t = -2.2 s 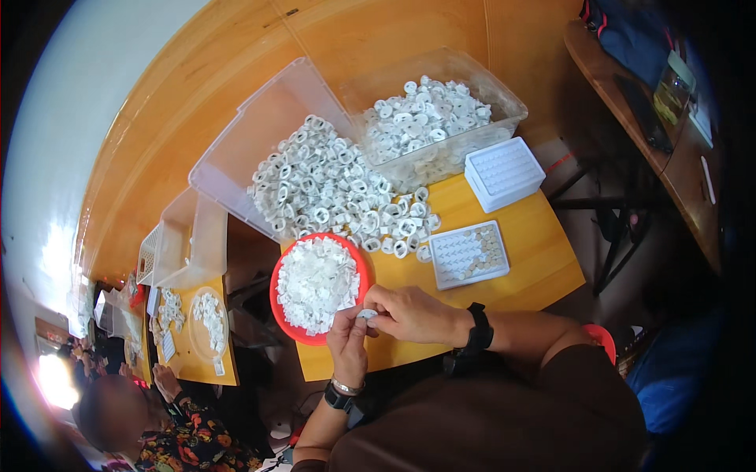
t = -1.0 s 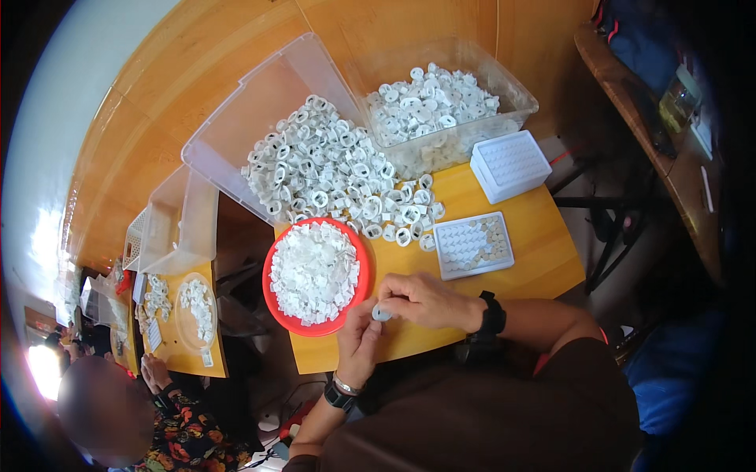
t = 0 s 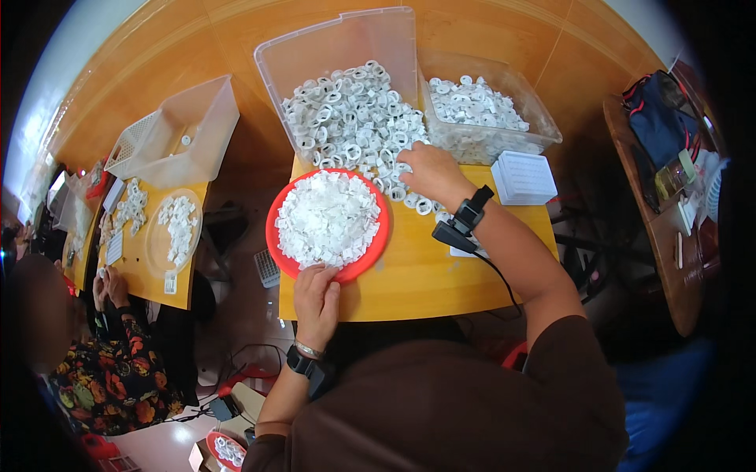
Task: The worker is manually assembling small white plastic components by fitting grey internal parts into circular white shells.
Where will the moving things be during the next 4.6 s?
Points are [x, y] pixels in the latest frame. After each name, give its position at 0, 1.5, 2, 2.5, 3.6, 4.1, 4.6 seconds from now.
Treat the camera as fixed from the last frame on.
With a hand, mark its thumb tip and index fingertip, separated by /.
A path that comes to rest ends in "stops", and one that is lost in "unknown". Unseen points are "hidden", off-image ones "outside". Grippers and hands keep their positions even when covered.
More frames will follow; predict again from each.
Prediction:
round white plastic shell: hidden [362, 265] [365, 279] [345, 285] [339, 279] [339, 282] [351, 283]
white tray of button cells: [463, 248] [463, 248] [463, 248] [463, 248] [463, 248] [463, 248] [478, 233]
left hand: [334, 284]/[334, 273] [350, 266]/[362, 263] [347, 276]/[361, 267] [329, 286]/[345, 275] [323, 281]/[335, 272] [324, 283]/[338, 275] [336, 282]/[349, 276]
right hand: [406, 174]/[405, 167] [371, 255]/[368, 254] [368, 264]/[364, 265] [385, 229]/[387, 226] [379, 230]/[381, 227] [476, 201]/[477, 199] [503, 251]/[510, 216]

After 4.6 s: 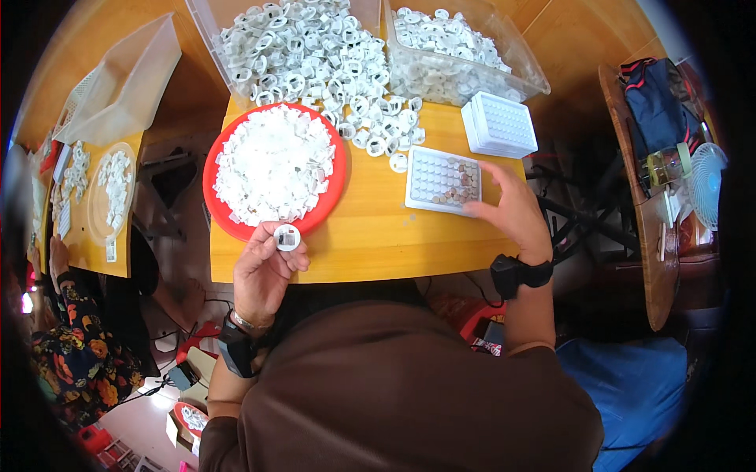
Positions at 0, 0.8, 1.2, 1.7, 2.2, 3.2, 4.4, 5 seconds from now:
round white plastic shell: [287, 237] [292, 241] [297, 239] [313, 227] [321, 228] [312, 234] [315, 229] [317, 237]
white tray of button cells: [443, 182] [407, 158] [395, 162] stops
left hand: [269, 237]/[285, 229] [273, 240]/[288, 232] [277, 236]/[292, 229] [292, 225]/[309, 217] [304, 229]/[316, 216] [294, 233]/[308, 226] [296, 234]/[311, 220] [305, 241]/[317, 226]
right hand: [471, 206]/[482, 166] [425, 188]/[436, 150] [417, 167]/[418, 162] [410, 161]/[413, 158] [344, 221]/[347, 215] [414, 171]/[413, 165] [339, 215]/[342, 211] [330, 235]/[330, 230]

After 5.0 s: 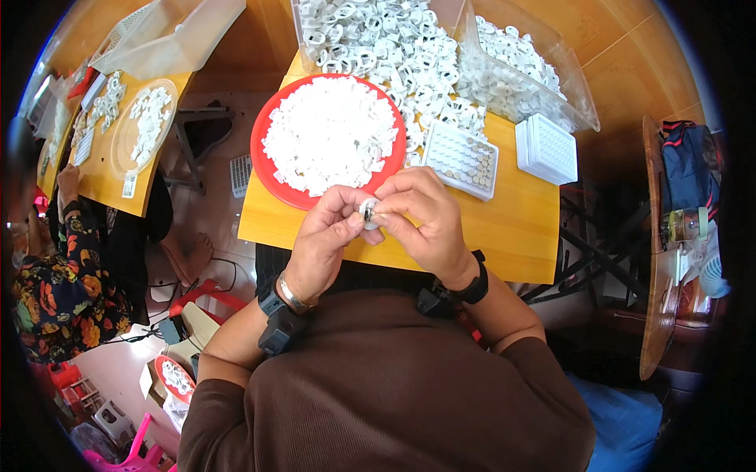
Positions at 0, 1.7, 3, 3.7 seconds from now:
round white plastic shell: [370, 214] [330, 207] [341, 206] [341, 208]
left hand: [358, 216]/[371, 203] [310, 203]/[327, 200] [323, 203]/[339, 196] [324, 204]/[341, 198]
right hand: [382, 215]/[386, 209] [388, 153]/[389, 152] [353, 202]/[355, 198] [355, 205]/[358, 201]

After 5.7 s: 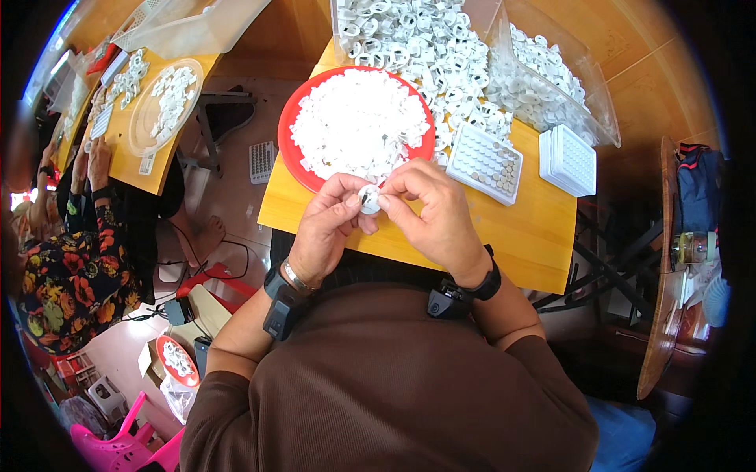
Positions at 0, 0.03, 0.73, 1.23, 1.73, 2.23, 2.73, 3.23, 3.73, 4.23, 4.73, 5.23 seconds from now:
round white plastic shell: [370, 199] [370, 200] [372, 201] [369, 195] [369, 195] [371, 194] [379, 189] [374, 193] [360, 198] [356, 199] [356, 183] [336, 194]
left hand: [353, 195]/[369, 188] [353, 196]/[369, 189] [358, 198]/[373, 189] [366, 204]/[374, 185] [363, 207]/[373, 184] [361, 208]/[371, 179] [366, 208]/[375, 178] [363, 208]/[372, 178] [356, 210]/[367, 186] [349, 210]/[361, 186] [342, 202]/[346, 171] [329, 196]/[334, 195]
right hand: [386, 197]/[395, 198] [386, 198]/[395, 199] [381, 203]/[387, 197] [379, 199]/[385, 193] [377, 192]/[379, 192] [380, 196]/[385, 186] [379, 195]/[384, 186] [377, 196]/[381, 187] [369, 197]/[372, 189] [367, 196]/[367, 185] [370, 189]/[371, 182] [353, 200]/[357, 195]

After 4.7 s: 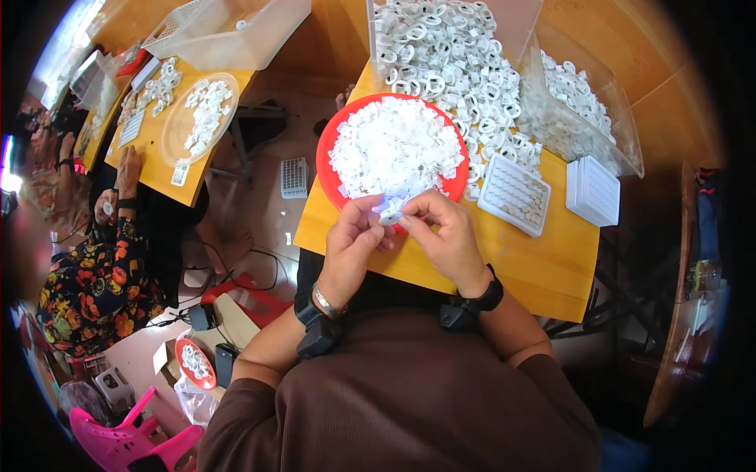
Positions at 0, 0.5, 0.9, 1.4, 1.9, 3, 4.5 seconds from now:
round white plastic shell: [391, 212] [371, 222] [371, 217] [377, 219] [375, 213] hidden hidden
left hand: [377, 229]/[381, 200] [364, 223]/[369, 222] [361, 219]/[367, 217] [363, 215]/[372, 213] [371, 216]/[377, 211] [385, 223]/[390, 200] [385, 236]/[399, 226]
right hand: [404, 218]/[405, 211] [387, 229]/[392, 224] [386, 226]/[393, 224] [385, 229]/[393, 222] [389, 217]/[393, 217] [437, 206]/[435, 204] [502, 134]/[500, 130]

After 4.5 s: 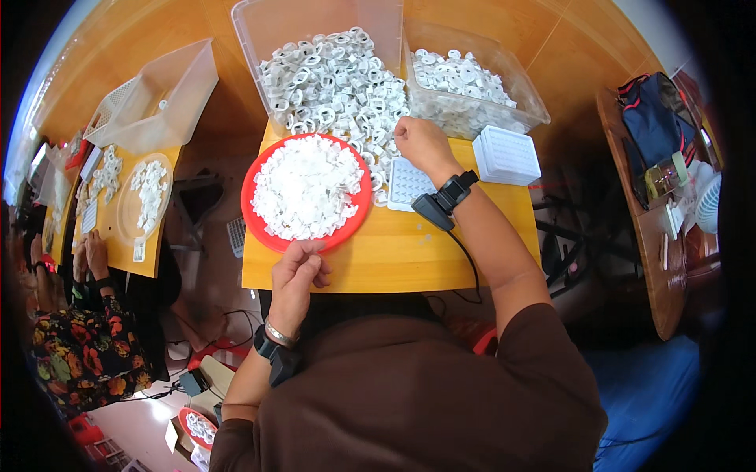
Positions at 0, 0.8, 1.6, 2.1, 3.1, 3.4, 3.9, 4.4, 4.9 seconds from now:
round white plastic shell: hidden hidden [365, 164] [340, 223] [344, 238] [346, 240] stops
right hand: [401, 139]/[399, 136] [395, 143]/[390, 139] [381, 168]/[379, 161] [359, 246]/[356, 239] [353, 246]/[352, 229] [357, 248]/[355, 233] [432, 164]/[435, 159] [428, 165]/[431, 164] [369, 240]/[369, 237]

